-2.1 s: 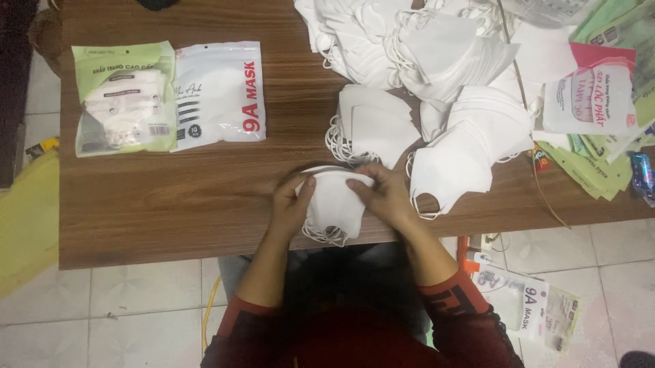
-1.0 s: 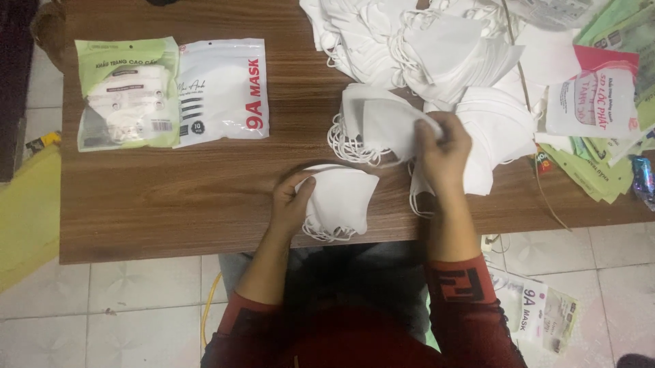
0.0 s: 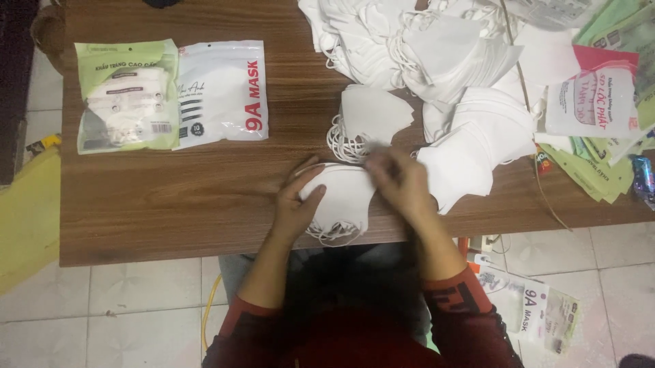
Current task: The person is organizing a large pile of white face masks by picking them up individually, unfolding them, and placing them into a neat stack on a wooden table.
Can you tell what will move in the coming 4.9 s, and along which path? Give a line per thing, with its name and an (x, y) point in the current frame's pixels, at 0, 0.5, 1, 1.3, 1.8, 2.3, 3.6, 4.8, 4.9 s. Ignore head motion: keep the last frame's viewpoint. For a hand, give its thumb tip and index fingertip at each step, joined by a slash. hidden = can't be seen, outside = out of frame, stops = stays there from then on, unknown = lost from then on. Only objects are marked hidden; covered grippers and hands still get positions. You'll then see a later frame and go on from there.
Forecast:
small stack of white face masks: (370, 120) (370, 120) (370, 120) (370, 120) (368, 120) (391, 115) (456, 111) stops
white face mask: (376, 116) (373, 117) (375, 150) (339, 199) hidden hidden hidden hidden hidden
white face mask: hidden hidden hidden hidden hidden hidden (365, 195) (338, 196) hidden
left hand: (324, 185)/(323, 166) (321, 185)/(325, 178) (317, 181)/(321, 172) (306, 178)/(318, 180) (315, 177)/(323, 178) (314, 176)/(323, 175) (317, 172)/(322, 173) (318, 173)/(324, 191) (321, 172)/(325, 191)
right hand: (363, 165)/(370, 157) (382, 126)/(397, 94) (408, 129)/(413, 124) (364, 182)/(366, 173) (366, 116)/(391, 90) (394, 124)/(418, 86) (382, 185)/(385, 181) (354, 178)/(363, 168) (385, 161)/(396, 156)

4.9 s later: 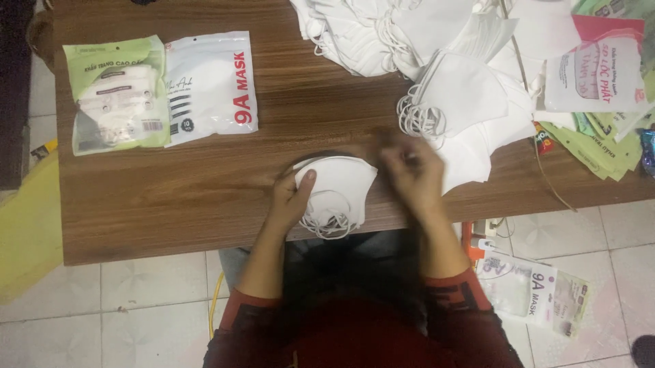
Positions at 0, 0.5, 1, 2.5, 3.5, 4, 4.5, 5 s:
stack of white face masks: (336, 192) (335, 190) (340, 152) (310, 128) (312, 122) (309, 129) (321, 135) (317, 130)
thin bunch of white face masks: hidden hidden hidden (357, 106) (350, 94) stops
white face mask: hidden hidden hidden hidden (379, 84) (342, 118) (323, 133) hidden
left hand: (315, 164)/(320, 184) (312, 162)/(320, 179) (323, 126)/(326, 127) (287, 114)/(286, 100) (288, 111)/(286, 99) (282, 110)/(286, 105) (291, 113)/(293, 109) (300, 113)/(287, 91)
right hand: (380, 151)/(391, 145) (460, 114)/(503, 81) (465, 109)/(496, 93) (349, 117)/(376, 73) (410, 84)/(416, 76) (375, 94)/(376, 92) (342, 124)/(348, 104) (428, 93)/(431, 88)

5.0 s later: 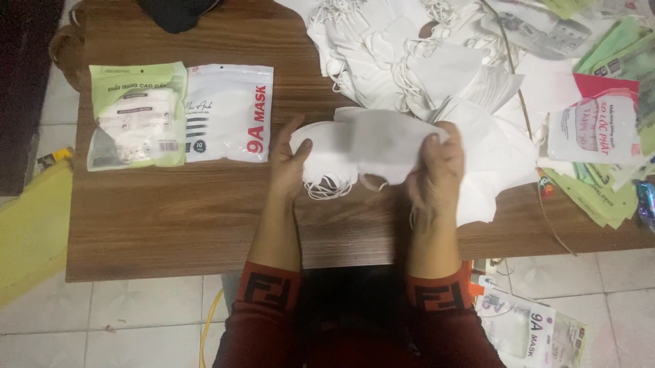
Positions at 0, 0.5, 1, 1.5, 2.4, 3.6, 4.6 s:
stack of white face masks: (325, 156) (332, 159) (321, 149) (327, 150) (332, 159) (336, 166) (335, 163)
white face mask: (393, 145) (336, 155) hidden hidden hidden hidden hidden
white face mask: hidden hidden hidden (407, 113) (338, 159) hidden hidden
left hand: (310, 140)/(300, 119) (319, 142)/(316, 130) (297, 140)/(295, 128) (307, 137)/(307, 127) (311, 138)/(313, 133) (318, 142)/(321, 139) (315, 140)/(314, 138)
right hand: (432, 131)/(434, 127) (358, 132)/(359, 129) (368, 136)/(393, 104) (438, 113)/(443, 109) (382, 138)/(390, 111) (357, 153)/(362, 146) (379, 145)/(393, 120)

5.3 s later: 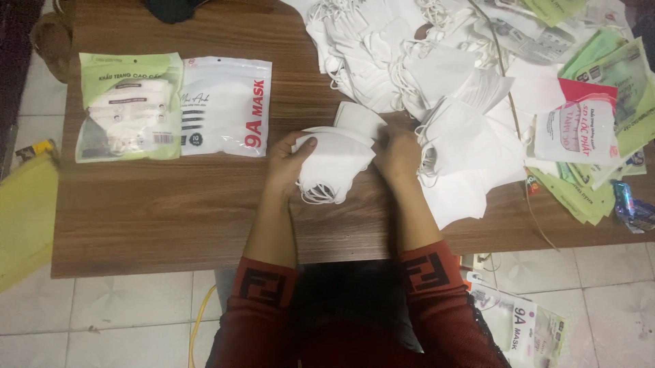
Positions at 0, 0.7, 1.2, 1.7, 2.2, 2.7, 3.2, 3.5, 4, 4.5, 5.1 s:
stack of white face masks: (331, 163) (332, 162) (328, 166) (337, 168) (333, 169) (334, 172) (337, 171) (338, 171) (340, 172) (345, 172) (344, 168)
thin bunch of white face masks: (360, 122) (360, 122) (360, 122) (360, 122) (360, 122) (360, 122) (363, 126) (364, 126) (405, 122) (348, 167) hidden
white face mask: (364, 122) (368, 124) (373, 146) (340, 165) (343, 169) (336, 170) hidden hidden hidden hidden hidden
left hand: (312, 139)/(311, 136) (317, 142)/(311, 128) (319, 139)/(319, 136) (313, 139)/(318, 140) (306, 134)/(317, 141) (321, 145)/(321, 142) (318, 144)/(318, 143) (319, 145)/(319, 144) (327, 143)/(328, 139) (317, 139)/(328, 134) (309, 138)/(325, 144)
right hand: (374, 147)/(382, 131) (380, 142)/(388, 134) (388, 147)/(404, 140) (368, 153)/(371, 144) (368, 157)/(369, 155) (359, 156)/(359, 158) (378, 144)/(383, 118) (381, 137)/(388, 123) (442, 127)/(443, 116) (380, 154)/(383, 148) (384, 147)/(386, 145)

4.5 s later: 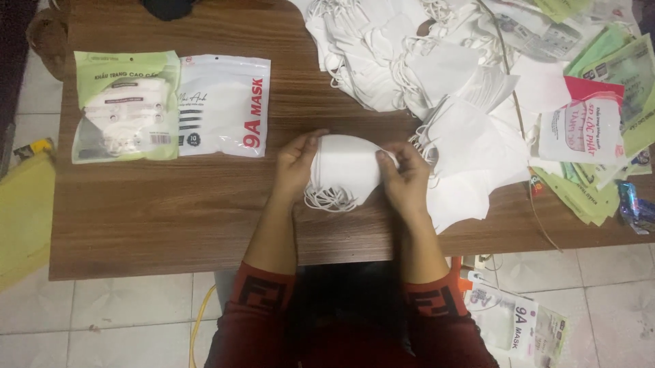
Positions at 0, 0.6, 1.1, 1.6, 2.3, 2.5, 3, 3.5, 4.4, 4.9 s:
stack of white face masks: (343, 171) (342, 167) (337, 174) (336, 172) (307, 159) (309, 156) (319, 153) (329, 166) (326, 161) (320, 155)
thin bunch of white face masks: hidden hidden hidden hidden hidden (352, 160) (370, 146) stops
white face mask: hidden hidden hidden hidden hidden hidden (372, 144) (335, 166) hidden hidden
white face mask: hidden hidden hidden hidden hidden hidden hidden hidden (371, 139) (393, 128)
left hand: (315, 138)/(326, 133) (307, 137)/(323, 143) (306, 134)/(321, 143) (320, 146)/(317, 125) (281, 142)/(278, 127) (288, 140)/(287, 128) (309, 143)/(307, 132) (312, 145)/(315, 142) (310, 143)/(309, 132) (301, 139)/(302, 129)
right hand: (378, 153)/(382, 147) (383, 146)/(385, 144) (366, 159)/(370, 153) (352, 153)/(380, 123) (327, 169)/(334, 140) (345, 161)/(360, 130) (396, 141)/(399, 135) (349, 158)/(354, 149) (372, 153)/(391, 137) (415, 129)/(421, 127)

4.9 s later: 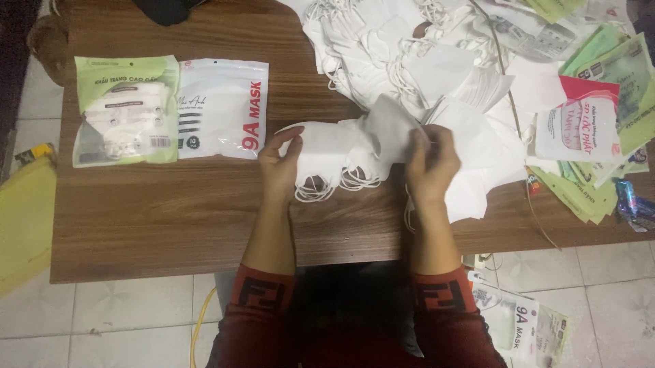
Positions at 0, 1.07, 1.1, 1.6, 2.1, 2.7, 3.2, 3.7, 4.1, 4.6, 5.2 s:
stack of white face masks: (320, 156) (328, 162) (328, 162) (327, 162) (324, 161) (332, 169) (331, 169) (327, 159) (328, 161) (330, 159) (311, 175)
thin bunch of white face masks: (363, 151) (363, 151) (363, 151) (363, 151) (363, 151) (363, 151) (363, 151) (370, 151) (369, 151) (371, 152) (384, 181)
white face mask: (393, 129) (331, 159) (331, 159) hidden hidden hidden hidden hidden hidden hidden hidden
white face mask: hidden hidden hidden (368, 138) (372, 143) (339, 166) (334, 165) hidden hidden hidden hidden
left hand: (302, 140)/(302, 130) (304, 137)/(306, 136) (303, 137)/(305, 135) (300, 138)/(302, 136) (299, 135)/(300, 134) (303, 137)/(315, 146) (312, 143)/(314, 142) (300, 136)/(295, 120) (304, 140)/(305, 127) (311, 143)/(310, 132) (286, 158)/(285, 146)
right hand: (415, 130)/(421, 127) (372, 148)/(388, 118) (373, 151)/(388, 117) (371, 153)/(385, 124) (397, 134)/(399, 131) (351, 157)/(351, 149) (352, 147)/(354, 138) (371, 154)/(388, 123) (375, 154)/(386, 135) (373, 154)/(387, 133) (378, 158)/(395, 136)

